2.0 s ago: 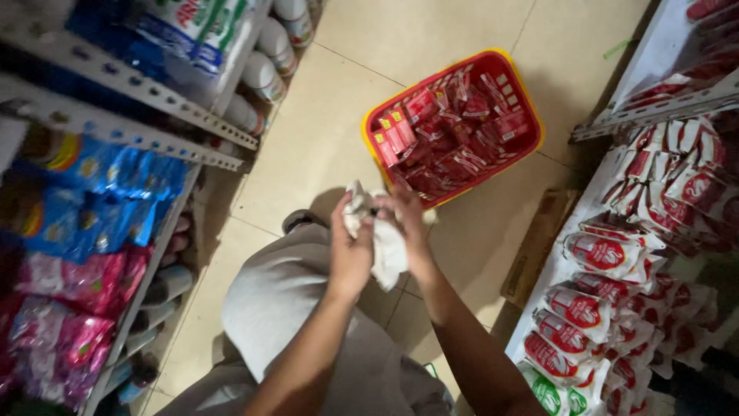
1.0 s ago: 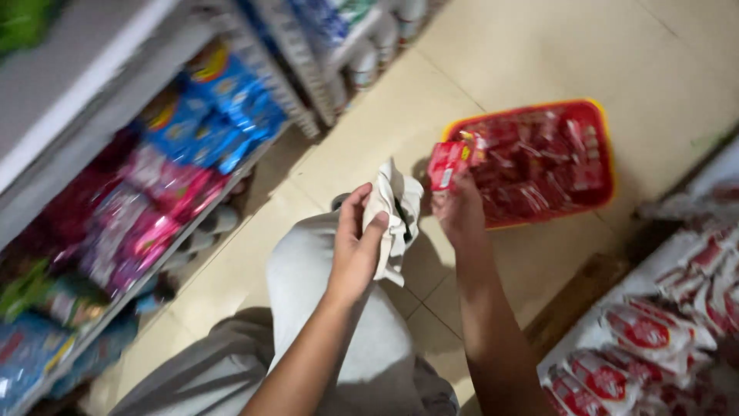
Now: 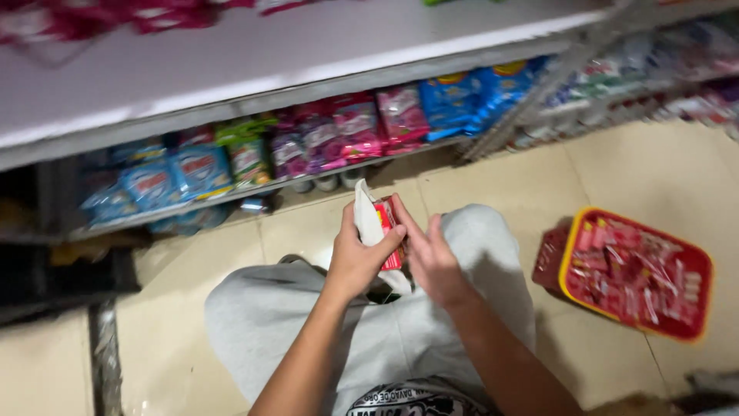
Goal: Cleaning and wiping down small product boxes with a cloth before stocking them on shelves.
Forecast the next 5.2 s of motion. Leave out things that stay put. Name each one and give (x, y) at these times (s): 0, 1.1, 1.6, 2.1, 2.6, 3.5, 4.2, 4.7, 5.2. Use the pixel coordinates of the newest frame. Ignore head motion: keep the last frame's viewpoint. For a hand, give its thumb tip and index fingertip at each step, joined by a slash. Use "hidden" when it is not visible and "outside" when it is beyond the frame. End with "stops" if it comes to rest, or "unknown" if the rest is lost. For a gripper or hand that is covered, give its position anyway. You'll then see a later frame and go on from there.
white cloth with dark green patch: (372, 229) (525, 249) (495, 247) (435, 211) (380, 213) (328, 214) (367, 222) (389, 229) (363, 244)
red basket with yellow rim: (636, 274) (596, 261) (581, 262) (548, 210) (503, 194) (517, 182) stops
small red product box: (388, 233) hidden hidden hidden hidden (459, 174) (431, 222) (412, 204) (393, 185)
left hand: (399, 230)/(374, 202) (546, 234)/(530, 221) (519, 229)/(516, 233) (459, 190)/(456, 194) (405, 197)/(403, 200) (304, 218)/(312, 209) (358, 241)/(345, 209) (384, 283)/(388, 229) (315, 220)/(326, 204)
right hand: (437, 215)/(396, 201) (539, 296)/(544, 301) (522, 302)/(538, 296) (508, 245)/(508, 239) (478, 242)/(472, 241) (452, 186)/(463, 176) (426, 211)/(400, 200) (422, 199)/(379, 189) (407, 170)/(371, 172)

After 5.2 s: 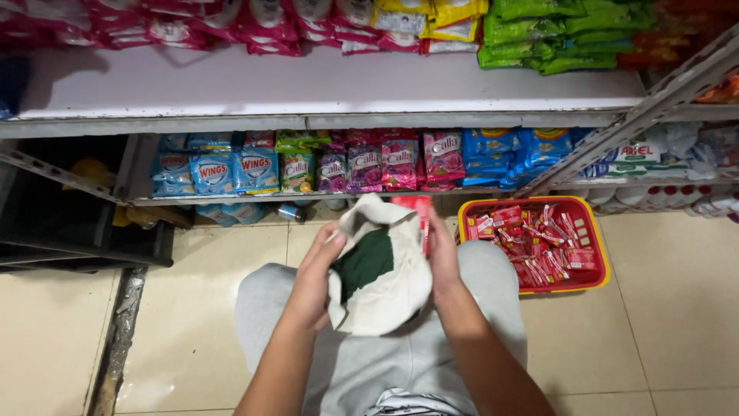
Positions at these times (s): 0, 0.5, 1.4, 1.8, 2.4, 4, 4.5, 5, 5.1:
white cloth with dark green patch: (376, 268) (396, 238) (378, 221) (384, 223) (398, 223) (416, 225) (407, 230) stops
small red product box: (416, 220) (411, 227) (403, 241) (404, 252) hidden hidden hidden hidden hidden
left hand: (339, 236)/(351, 223) (382, 242)/(368, 209) (374, 251)/(373, 232) (388, 253)/(395, 219) (411, 263)/(415, 230) unknown
right hand: (432, 208)/(398, 203) (420, 222)/(393, 212) (422, 221)/(395, 220) (419, 218)/(390, 213) (436, 212)/(393, 212) (454, 192)/(420, 184) (439, 197)/(408, 192) stops

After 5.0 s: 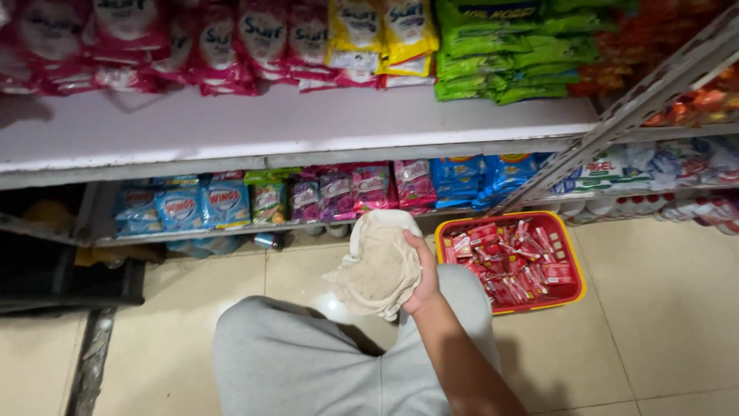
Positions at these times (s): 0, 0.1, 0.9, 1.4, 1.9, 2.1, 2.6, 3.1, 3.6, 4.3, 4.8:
white cloth with dark green patch: (376, 266) (378, 260) (396, 263) (395, 256) (389, 258) (398, 255) (388, 258) stops
black smartphone: hidden (155, 404) (229, 401) outside outside (164, 402) (83, 316) (70, 254) (123, 230) (75, 243) (57, 261)
left hand: outside/(201, 397) outside/(212, 390) (231, 414)/outside outside outside/(176, 403) (117, 395)/(133, 381) (57, 291)/(74, 280) (82, 285)/(65, 267) (159, 280)/(124, 221) (120, 283)/(70, 226) (101, 309)/(50, 240)
right hand: (409, 231)/(376, 224) (409, 230)/(377, 222) (429, 229)/(395, 221) (428, 225)/(393, 216) (424, 225)/(390, 218) (431, 224)/(397, 215) (420, 226)/(389, 216) stops

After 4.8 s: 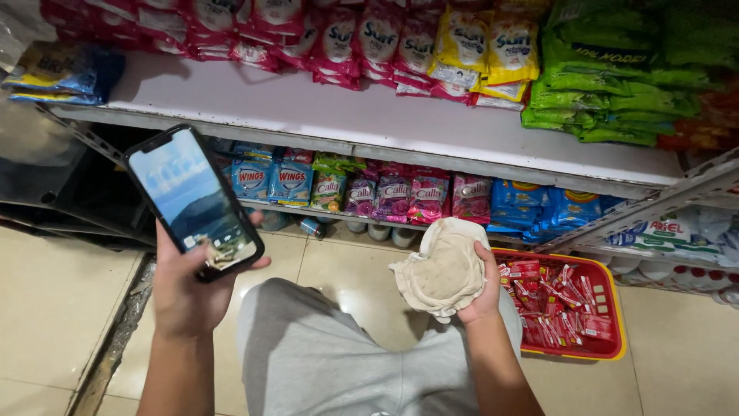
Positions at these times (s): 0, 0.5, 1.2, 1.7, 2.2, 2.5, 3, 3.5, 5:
white cloth with dark green patch: (440, 269) (439, 274) (437, 267) (442, 271) (440, 276) (410, 267) (419, 262) (434, 255) (462, 254)
black smartphone: (194, 202) (124, 260) (151, 163) (119, 122) (85, 81) (65, 56) stops
left hand: (218, 250)/(190, 185) (77, 256)/(108, 223) (143, 171)/(162, 149) unknown
right hand: (478, 244)/(448, 231) (474, 246)/(444, 234) (466, 242)/(441, 235) (478, 253)/(453, 245) (476, 254)/(448, 245) (449, 241)/(418, 236) (459, 255)/(425, 239) (455, 258)/(430, 238) (495, 248)/(457, 216)

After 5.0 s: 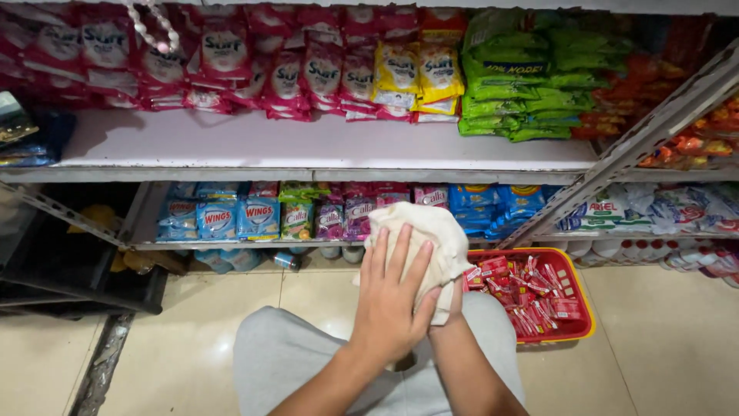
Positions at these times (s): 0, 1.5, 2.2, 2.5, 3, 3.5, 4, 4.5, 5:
white cloth with dark green patch: (421, 252) (412, 282) (415, 283) (392, 283) (419, 268) (423, 280) (410, 276) (394, 262) (404, 260)
small red product box: hidden (435, 266) (426, 247) (407, 249) hidden hidden hidden hidden hidden
left hand: (433, 284)/(420, 236) (405, 281)/(394, 244) (408, 294)/(386, 254) (384, 277)/(383, 244) (411, 277)/(404, 239) (427, 304)/(424, 260) (421, 309)/(419, 260) (408, 297)/(414, 252) (430, 309)/(436, 262)
right hand: (450, 245)/(413, 220) (451, 257)/(427, 245) (436, 252)/(428, 241) (415, 257)/(407, 252) (444, 269)/(421, 254) (443, 282)/(417, 265) (436, 270)/(408, 252) (427, 253)/(398, 233) (432, 244)/(400, 222)

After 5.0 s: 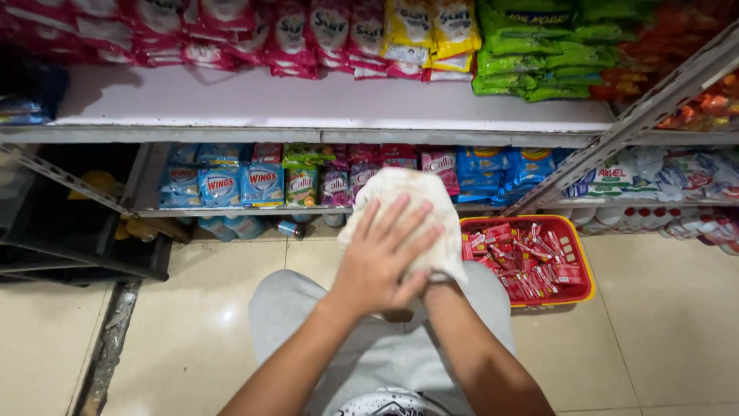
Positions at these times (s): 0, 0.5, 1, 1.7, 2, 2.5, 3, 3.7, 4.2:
white cloth with dark green patch: (404, 222) (402, 227) (418, 241) (407, 228) (413, 226) (403, 223) (380, 209) (406, 240) (391, 220)
small red product box: hidden (413, 181) (429, 188) (431, 193) (432, 191) (434, 205) (425, 204) (383, 203) (434, 221)
left hand: (430, 270)/(436, 224) (409, 264)/(410, 217) (412, 274)/(410, 229) (409, 250)/(388, 199) (412, 255)/(396, 204) (405, 244)/(387, 189) (396, 242)/(400, 198) (416, 271)/(427, 220) (394, 248)/(395, 201)
right hand: (432, 208)/(399, 186) (432, 192)/(391, 175) (443, 199)/(401, 170) (430, 207)/(415, 190) (431, 211)/(419, 193) (412, 223)/(416, 194) (417, 220)/(432, 192) (402, 238)/(415, 204) (415, 231)/(427, 203)

